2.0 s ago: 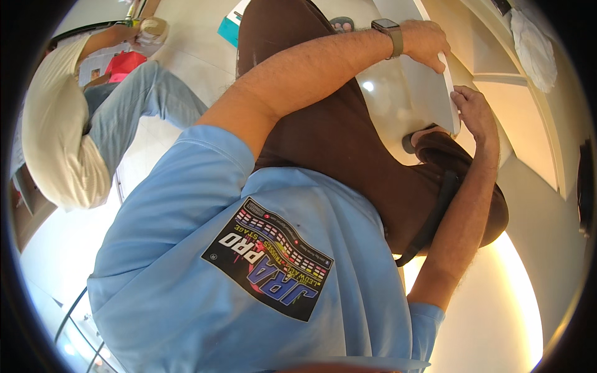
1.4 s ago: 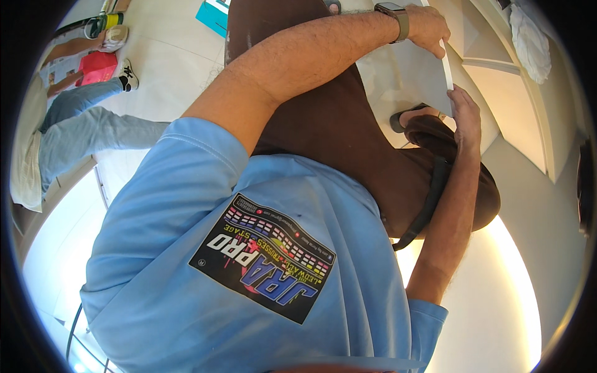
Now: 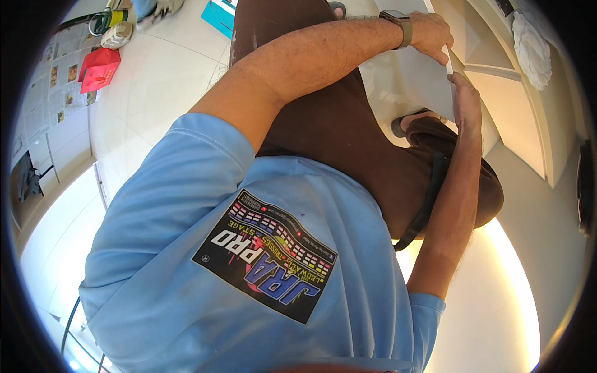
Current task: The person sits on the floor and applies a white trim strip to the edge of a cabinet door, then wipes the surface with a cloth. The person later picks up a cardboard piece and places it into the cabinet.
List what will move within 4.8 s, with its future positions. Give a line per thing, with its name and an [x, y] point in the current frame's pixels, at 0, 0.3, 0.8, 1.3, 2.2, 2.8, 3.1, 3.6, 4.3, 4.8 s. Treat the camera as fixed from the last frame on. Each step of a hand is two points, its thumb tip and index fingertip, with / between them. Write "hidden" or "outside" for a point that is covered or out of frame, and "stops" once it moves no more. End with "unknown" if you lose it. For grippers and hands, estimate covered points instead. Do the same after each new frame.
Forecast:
left hand: [443, 63]/[446, 47] [443, 63]/[446, 48] [445, 63]/[448, 48] [444, 64]/[448, 49] [445, 63]/[449, 49] [445, 62]/[449, 49] [443, 60]/[449, 48] [439, 51]/[451, 50] [441, 50]/[453, 50] [441, 62]/[446, 44]
right hand: [450, 77]/[447, 77] [450, 78]/[445, 76] [452, 77]/[449, 75] [450, 72]/[448, 70] [455, 76]/[451, 69] [451, 66]/[447, 63] [450, 64]/[445, 62] [450, 64]/[449, 61] [454, 55]/[452, 57] [491, 74]/[488, 70]

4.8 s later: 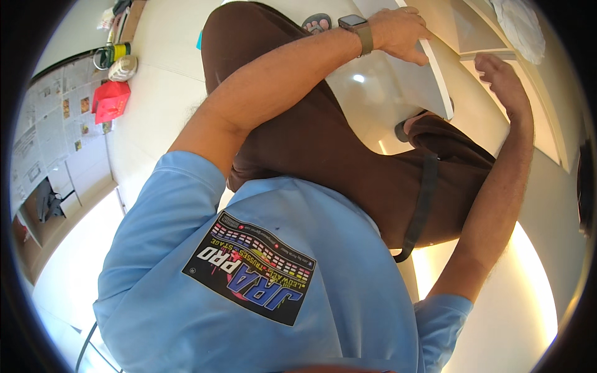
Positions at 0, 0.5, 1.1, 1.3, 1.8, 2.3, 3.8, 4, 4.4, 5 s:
white cabinet door panel: [422, 69] [424, 65] [424, 68] [425, 67] [426, 67] [427, 67] [428, 69] [428, 70] [424, 59] [417, 46]
left hand: [424, 57]/[426, 37] [425, 69]/[427, 49] [429, 79]/[426, 57] [429, 76]/[429, 55] [428, 78]/[430, 56] [429, 79]/[430, 55] [437, 90]/[432, 56] [438, 86]/[432, 57] [420, 43]/[420, 35] [396, 15]/[405, 5]
right hand: [478, 58]/[476, 54] [448, 99]/[451, 98] [439, 106]/[448, 105] [438, 105]/[447, 102] [440, 108]/[447, 102] [441, 107]/[446, 100] [441, 108]/[449, 103] [441, 108]/[449, 102] [440, 102]/[449, 100] [440, 95]/[452, 100]

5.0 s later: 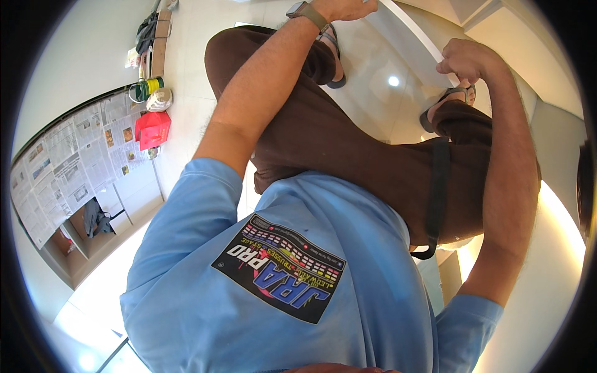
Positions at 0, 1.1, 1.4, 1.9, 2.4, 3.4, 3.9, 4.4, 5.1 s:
white cabinet door panel: [403, 24] [409, 42] stops
left hand: [374, 1]/outside [399, 12]/outside stops
right hand: [442, 68]/[458, 71] [439, 40]/[442, 52] [448, 46]/[447, 55] [447, 48]/[445, 45] [449, 48]/[448, 45] [445, 42]/[443, 38] [447, 45]/[444, 39] [441, 37]/[438, 33] [433, 29]/[430, 25]

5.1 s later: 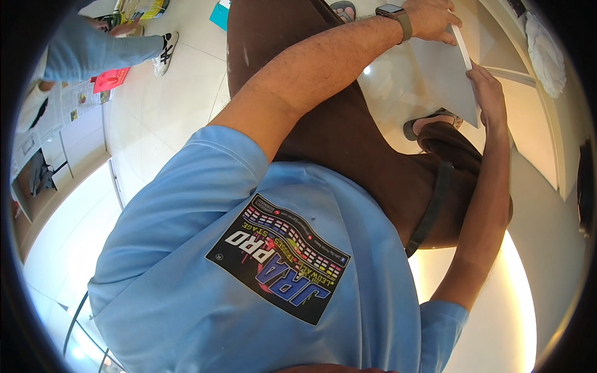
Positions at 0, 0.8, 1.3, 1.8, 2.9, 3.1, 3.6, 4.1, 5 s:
right hand: [469, 70]/[464, 62] [476, 93]/[470, 82] [478, 105]/[474, 97] [476, 102]/[473, 93] [473, 87]/[468, 78] [474, 88]/[470, 80] [475, 91]/[472, 81] [476, 90]/[472, 81] [481, 101]/[476, 91]

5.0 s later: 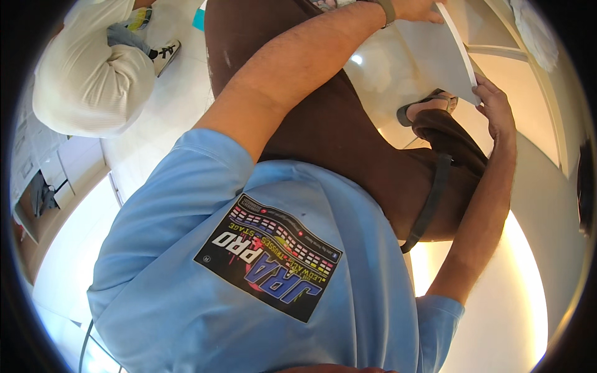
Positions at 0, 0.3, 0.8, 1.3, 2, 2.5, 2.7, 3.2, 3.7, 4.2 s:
white cabinet door panel: [436, 48] [436, 48] [437, 49] [438, 47] [438, 46] [436, 44] [434, 44] [407, 38] [399, 30] [398, 41]
left hand: [436, 19]/outside [436, 17]/outside [436, 18]/outside [433, 17]/outside [433, 14]/outside [431, 12]/outside [431, 13]/outside [396, 13]/outside outside outside
right hand: [473, 78]/[467, 68] [479, 93]/[475, 82] [477, 92]/[473, 81] [474, 80]/[471, 72] [474, 77]/[471, 69] [472, 67]/[465, 57] [472, 73]/[463, 64] [420, 86]/[416, 80] [419, 83]/[413, 78] [419, 79]/[415, 71]

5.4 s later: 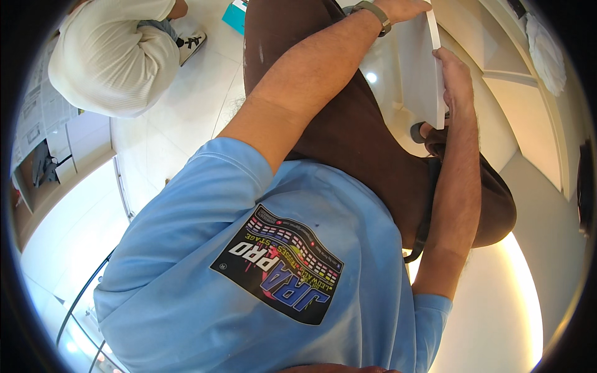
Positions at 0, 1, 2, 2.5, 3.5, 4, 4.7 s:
white cabinet door panel: [420, 60] [415, 54] [422, 30] [422, 28] [427, 31] [428, 30] [425, 25]
left hand: [427, 5]/outside [425, 5]/outside outside [424, 12]/[420, 7] [428, 42]/[427, 36] [426, 40]/[425, 35] [429, 37]/[428, 31]
right hand: [436, 50]/[431, 54] [430, 33]/[427, 39] [432, 88]/[435, 88] [432, 89]/[438, 92] stops

